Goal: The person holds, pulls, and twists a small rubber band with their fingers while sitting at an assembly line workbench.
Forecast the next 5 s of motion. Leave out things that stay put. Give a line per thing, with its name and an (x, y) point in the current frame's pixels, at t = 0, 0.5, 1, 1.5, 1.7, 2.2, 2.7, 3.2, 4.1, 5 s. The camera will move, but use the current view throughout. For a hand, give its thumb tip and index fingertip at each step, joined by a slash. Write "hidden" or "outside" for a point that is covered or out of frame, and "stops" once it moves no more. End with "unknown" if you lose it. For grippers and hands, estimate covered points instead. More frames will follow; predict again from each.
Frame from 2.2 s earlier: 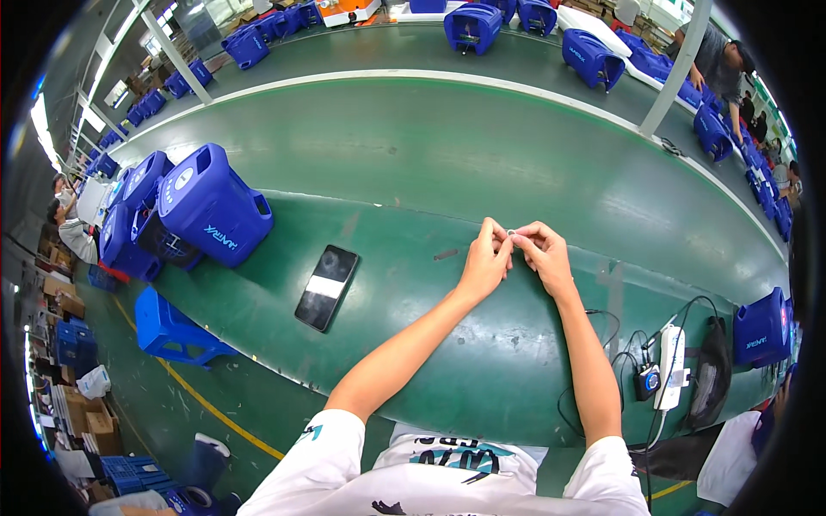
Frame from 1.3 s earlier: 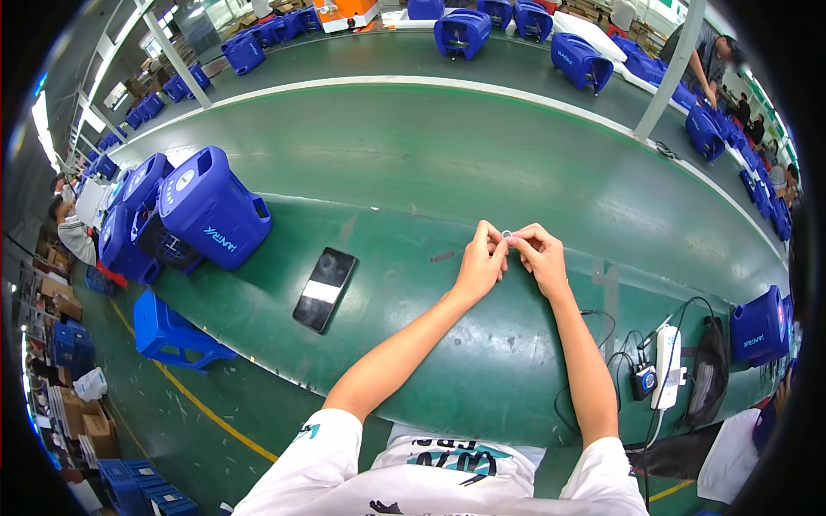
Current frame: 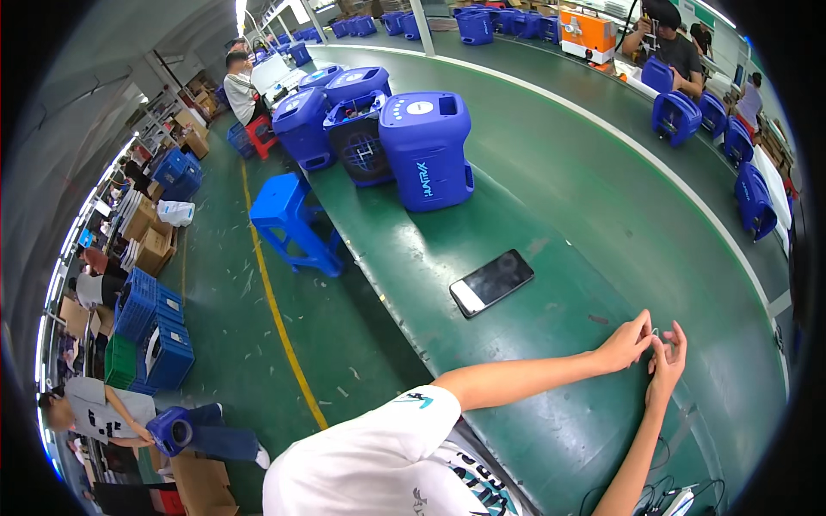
right hand: (659, 338)/(661, 337) (658, 344)/(666, 335) (658, 340)/(660, 338) (653, 339)/(659, 331) (650, 340)/(656, 335) (651, 334)/(651, 333) (654, 333)/(652, 332) (632, 339)/(637, 347) (642, 339)/(646, 354) (649, 336)/(649, 338)

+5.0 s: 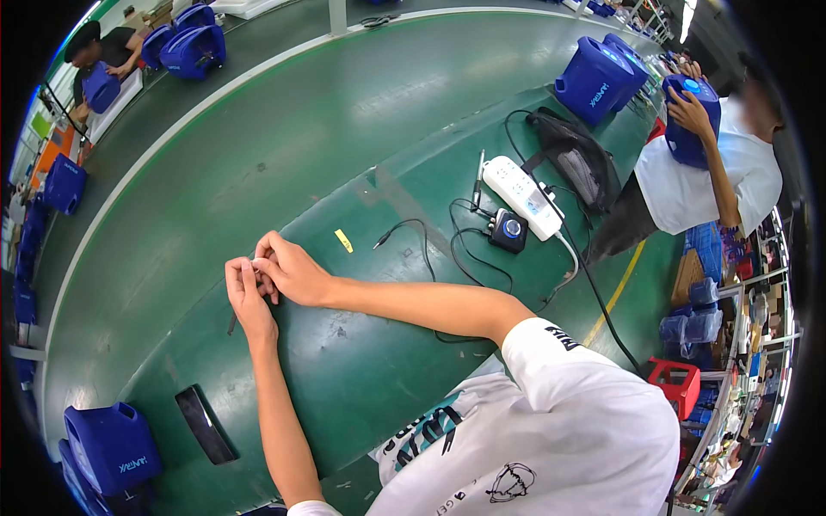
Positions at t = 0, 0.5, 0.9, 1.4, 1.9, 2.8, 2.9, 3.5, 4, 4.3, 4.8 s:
small pale rubber band: (253, 261) (251, 263) (264, 255) hidden hidden hidden hidden hidden hidden hidden (267, 247)
left hand: (244, 260)/(256, 266) (240, 262)/(250, 261) (258, 261)/(267, 269) (284, 257)/(286, 253) (279, 243)/(279, 246) (275, 253)/(272, 253) (278, 257)/(273, 256) (269, 260)/(270, 255) (257, 260)/(259, 254) (256, 261)/(259, 259) (251, 258)/(252, 259)
right hand: (259, 259)/(264, 257) (261, 257)/(264, 252) (261, 236)/(269, 244) (284, 230)/(286, 237) (283, 210)/(290, 229) (264, 232)/(277, 243) (266, 235)/(279, 247) (266, 236)/(274, 251) (262, 238)/(269, 253) (261, 239)/(269, 253) (266, 253)/(267, 235)

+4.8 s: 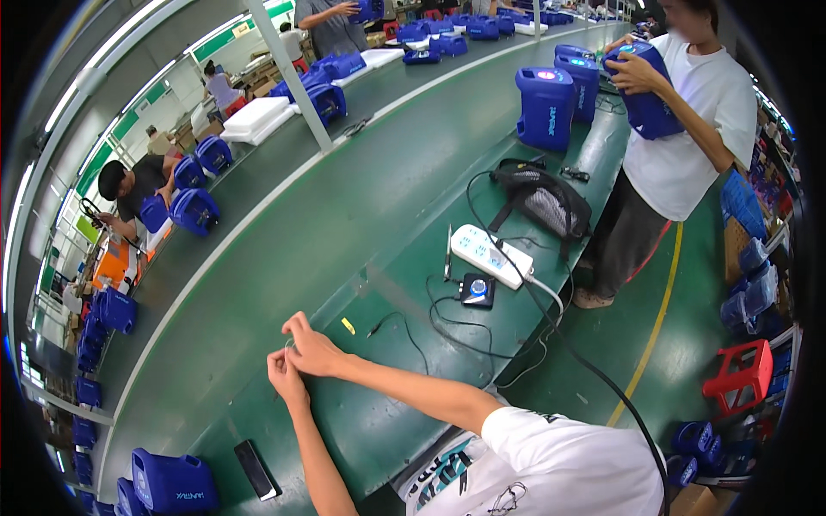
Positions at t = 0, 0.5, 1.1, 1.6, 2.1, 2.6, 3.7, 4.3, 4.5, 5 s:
black waist bag: (546, 199) (538, 192) (527, 210) (511, 221) (512, 226) (519, 221) (485, 209) (478, 239) stops
left hand: (282, 354)/(283, 355) (289, 353)/(292, 356) (291, 354)/(293, 358) (291, 354)/(293, 358) (293, 353)/(295, 356) (294, 346)/(294, 349) (284, 342)/(302, 356) (299, 346)/(302, 345) (294, 348)/(300, 343) (287, 352)/(291, 351)
right hand: (286, 349)/(284, 336) (493, 196)/(506, 155) (521, 224)/(526, 191) (498, 223)/(503, 185) (488, 216)/(501, 201) (495, 199)/(508, 185) (479, 185)/(495, 184) (449, 175)/(458, 170) (359, 275)/(360, 268) (309, 351)/(314, 346)

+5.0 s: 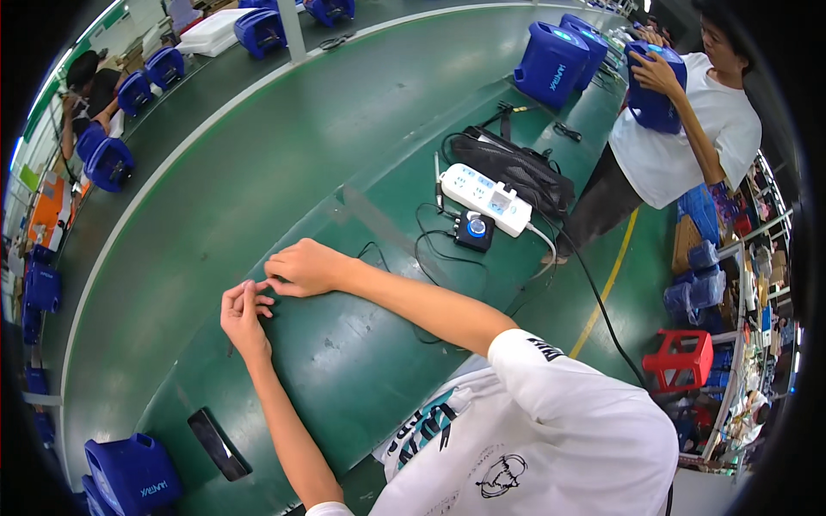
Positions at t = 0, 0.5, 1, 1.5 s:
right hand: (275, 283)/(281, 277) (263, 294)/(265, 284) (246, 299)/(246, 284) (240, 281)/(246, 275)

